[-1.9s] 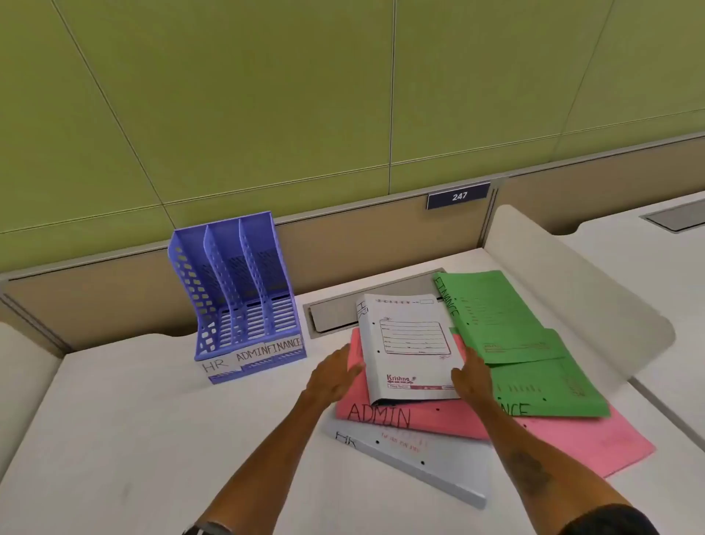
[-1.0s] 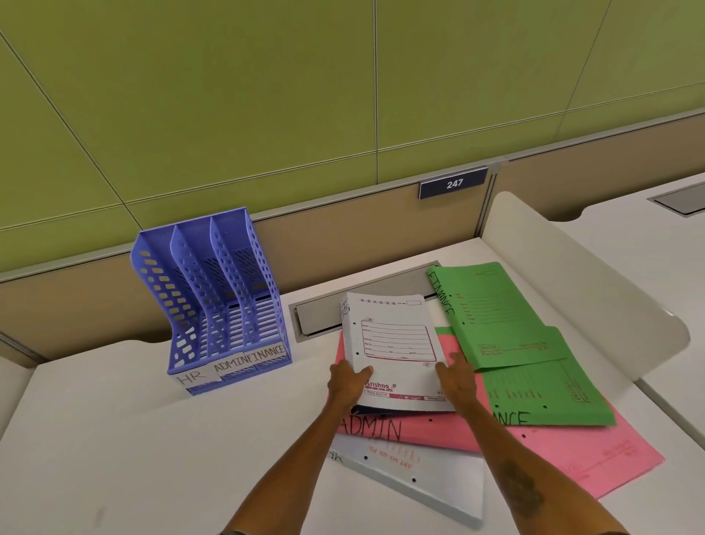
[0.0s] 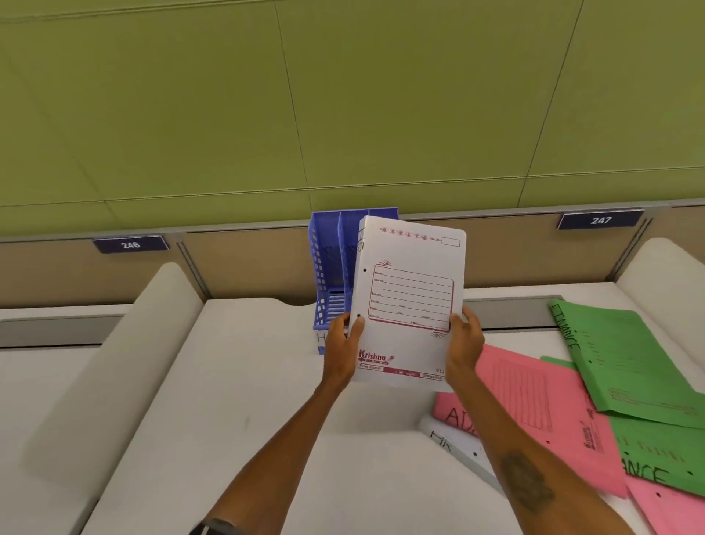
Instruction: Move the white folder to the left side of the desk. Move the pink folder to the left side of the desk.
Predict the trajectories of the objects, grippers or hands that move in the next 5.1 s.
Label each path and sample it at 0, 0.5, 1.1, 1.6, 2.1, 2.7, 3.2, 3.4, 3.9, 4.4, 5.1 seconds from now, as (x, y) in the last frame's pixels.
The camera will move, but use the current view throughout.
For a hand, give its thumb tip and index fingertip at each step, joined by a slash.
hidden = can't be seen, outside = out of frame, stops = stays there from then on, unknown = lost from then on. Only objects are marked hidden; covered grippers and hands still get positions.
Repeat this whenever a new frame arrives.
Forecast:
white Krishna folder with red print: (409, 301) (287, 339) (203, 416) (193, 430) (189, 434) stops
dark pink Krishna ADMIN folder: (531, 410) (531, 410) (531, 410) (531, 410) (531, 410) (531, 410) (531, 410) (531, 410) (527, 403) (507, 400) (476, 411)
left hand: (361, 319)/(354, 312) (227, 361)/(229, 358) (133, 434)/(145, 440) (123, 447)/(123, 448) (158, 414)/(147, 407) (307, 381)/(295, 368) (405, 399)/(400, 386) (432, 404)/(425, 391) (446, 410)/(430, 398) (453, 409)/(436, 403) (447, 413)/(433, 401)
right hand: (455, 317)/(460, 307) (330, 345)/(337, 336) (239, 416)/(246, 405) (228, 429)/(239, 422) (245, 414)/(258, 402) (361, 385)/(376, 369) (470, 412)/(486, 393) (528, 428)/(548, 417) (575, 452)/(598, 452) (583, 455)/(590, 467) (567, 444)/(567, 450)

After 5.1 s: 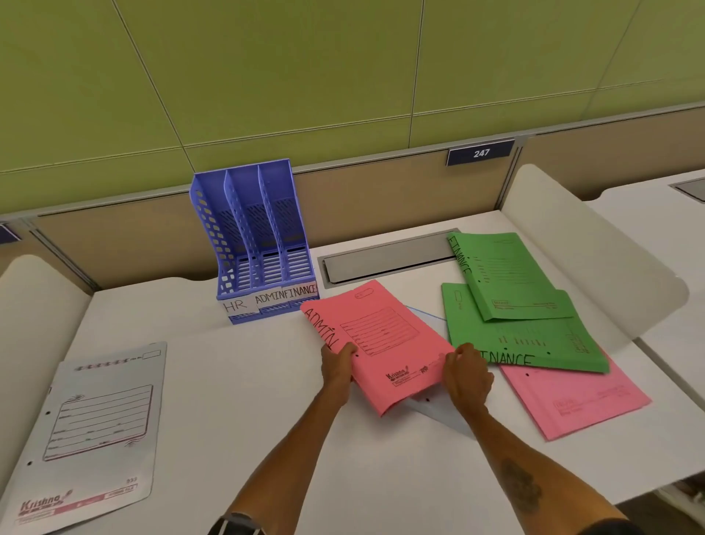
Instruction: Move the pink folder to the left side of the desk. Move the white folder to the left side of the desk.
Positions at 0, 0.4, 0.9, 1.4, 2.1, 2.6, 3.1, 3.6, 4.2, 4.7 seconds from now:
dark pink Krishna ADMIN folder: (380, 343) (380, 357) (316, 359) (244, 399) (233, 402) (221, 411) (214, 413) stops
bluish-white HR folder: (438, 403) (438, 403) (438, 403) (438, 403) (438, 403) (438, 403) (438, 403) (438, 403) (438, 403) (401, 351)
left hand: (355, 350)/(344, 343) (338, 352)/(341, 341) (250, 351)/(246, 349) (160, 401)/(166, 402) (156, 417)/(151, 399) (150, 429)/(144, 409) (152, 420)/(137, 401) (231, 380)/(226, 361) (337, 379)/(328, 361) (345, 373)/(332, 363)
right hand: (456, 353)/(457, 358) (418, 332)/(416, 350) (340, 331)/(349, 325) (263, 368)/(263, 363) (239, 385)/(259, 368) (238, 392)/(254, 379) (242, 385)/(262, 368) (311, 364)/(325, 348) (425, 370)/(436, 366) (437, 373)/(451, 373)

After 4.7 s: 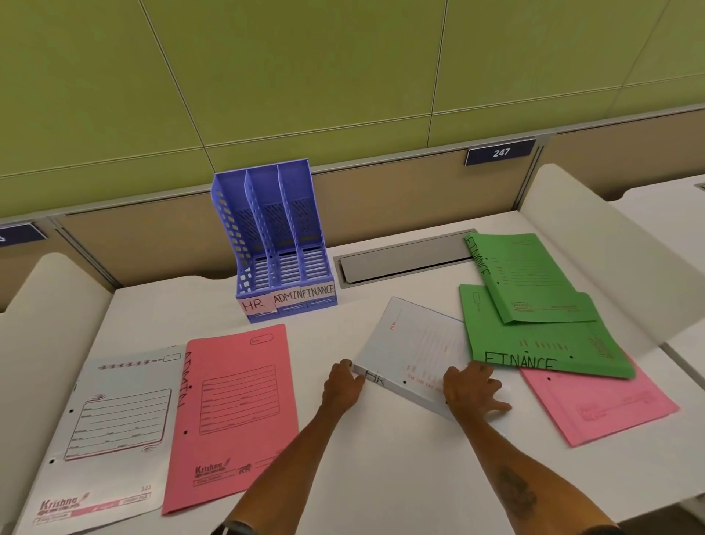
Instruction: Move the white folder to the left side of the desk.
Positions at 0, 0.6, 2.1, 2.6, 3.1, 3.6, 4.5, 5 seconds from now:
bluish-white HR folder: (421, 353) (406, 347) (243, 348) (135, 413) (107, 438) (129, 432) (127, 425) (127, 425)
left hand: (364, 374)/(351, 363) (364, 351)/(336, 351) (177, 355)/(174, 349) (51, 415)/(49, 414) (17, 443)/(21, 440) (44, 434)/(35, 433) (101, 402)/(94, 387) (207, 369)/(190, 352)
right hand: (457, 376)/(471, 376) (440, 380)/(449, 377) (282, 329)/(288, 316) (176, 393)/(180, 381) (143, 418)/(158, 394) (152, 419)/(168, 396) (169, 400)/(175, 380) (245, 370)/(259, 346)

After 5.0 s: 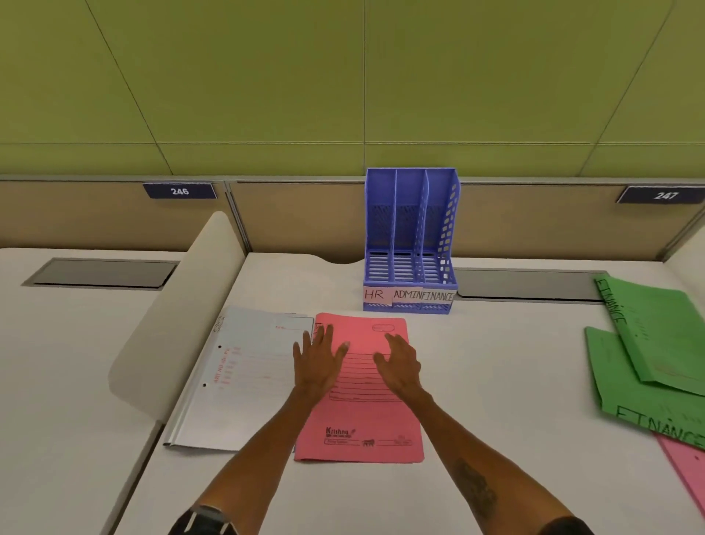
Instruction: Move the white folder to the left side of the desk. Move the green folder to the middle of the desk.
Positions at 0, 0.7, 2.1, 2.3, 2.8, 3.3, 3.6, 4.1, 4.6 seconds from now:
green FINANCE folder: (641, 395) (641, 395) outside outside (632, 393) (569, 385) (504, 385) (490, 388) (480, 391)
left hand: (346, 342)/(329, 323) (451, 363)/(439, 335) (502, 385)/(489, 368) (507, 386)/(494, 370) (563, 408)/(560, 399) (521, 381)/(510, 369) (471, 371)/(451, 360) (451, 384)/(445, 367) (435, 382)/(432, 356)
right hand: (375, 352)/(387, 334) (508, 363)/(521, 351) (652, 422)/(642, 397) (636, 404)/(624, 385) (548, 360)/(545, 340) (531, 358)/(528, 341) (552, 381)/(557, 364) (538, 398)/(541, 381) (527, 399)/(527, 383)

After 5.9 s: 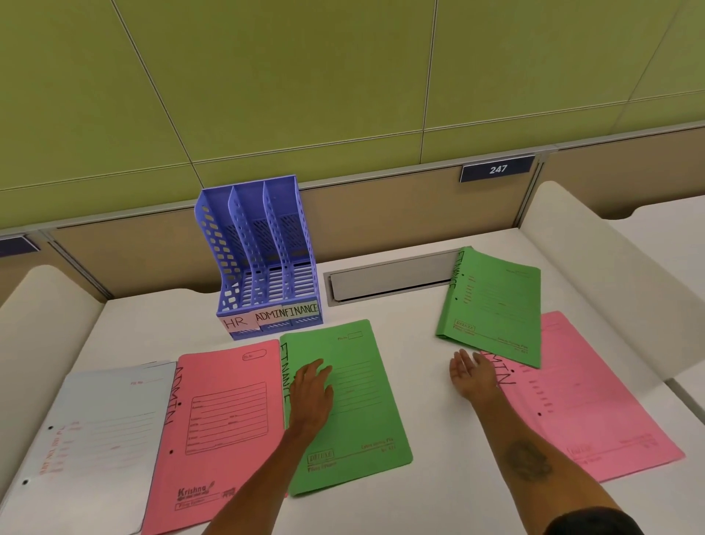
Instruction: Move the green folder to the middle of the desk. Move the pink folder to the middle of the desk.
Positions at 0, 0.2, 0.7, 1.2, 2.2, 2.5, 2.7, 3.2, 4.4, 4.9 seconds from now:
green FINANCE folder: (493, 303) (496, 302) (502, 298) (487, 306) (354, 386) (339, 394) (333, 395) (336, 393) (348, 398) (348, 398)
left hand: (330, 383)/(329, 361) (335, 384)/(334, 362) (332, 386)/(332, 367) (324, 388)/(326, 369) (325, 393)/(317, 379) (313, 403)/(307, 384) (307, 403)/(304, 385) (304, 399)/(297, 393) (313, 396)/(309, 374) (334, 397)/(333, 379)
right hand: (471, 355)/(462, 350) (474, 349)/(465, 344) (482, 333)/(478, 332) (476, 345)/(484, 338) (398, 441)/(402, 427) (401, 428)/(403, 418) (414, 419)/(419, 410) (403, 419)/(410, 408) (446, 415)/(460, 404) (551, 472)/(575, 470)

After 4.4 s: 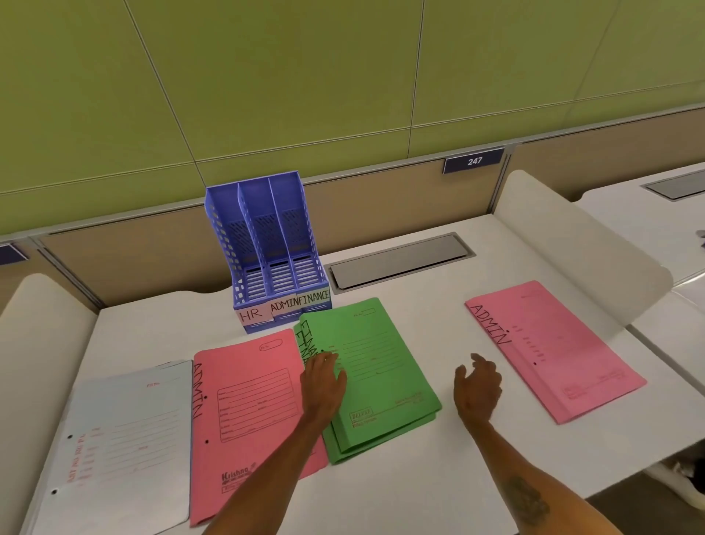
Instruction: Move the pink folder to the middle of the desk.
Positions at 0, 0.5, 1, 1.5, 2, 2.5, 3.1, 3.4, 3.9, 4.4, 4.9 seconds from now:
light pink ADMIN folder: (551, 346) (551, 346) (549, 344) (546, 337) (533, 334) (449, 302) (364, 321) (344, 342) (312, 374) (275, 397) (273, 400)
left hand: (344, 368)/(336, 350) (363, 368)/(357, 353) (371, 369)/(366, 354) (373, 373)/(368, 361) (371, 371)/(368, 364) (380, 340)/(372, 334) (332, 330)/(314, 324) (300, 352)/(291, 339) (249, 373)/(245, 364) (200, 397)/(198, 388) (196, 393)/(195, 390)
right hand: (464, 370)/(474, 360) (555, 402)/(572, 399) (592, 423)/(578, 418) (577, 380)/(567, 397) (533, 363)/(533, 363) (459, 355)/(459, 343) (390, 376)/(390, 365) (409, 334)/(395, 335) (320, 357)/(331, 334) (291, 384)/(299, 367) (281, 383)/(290, 368)

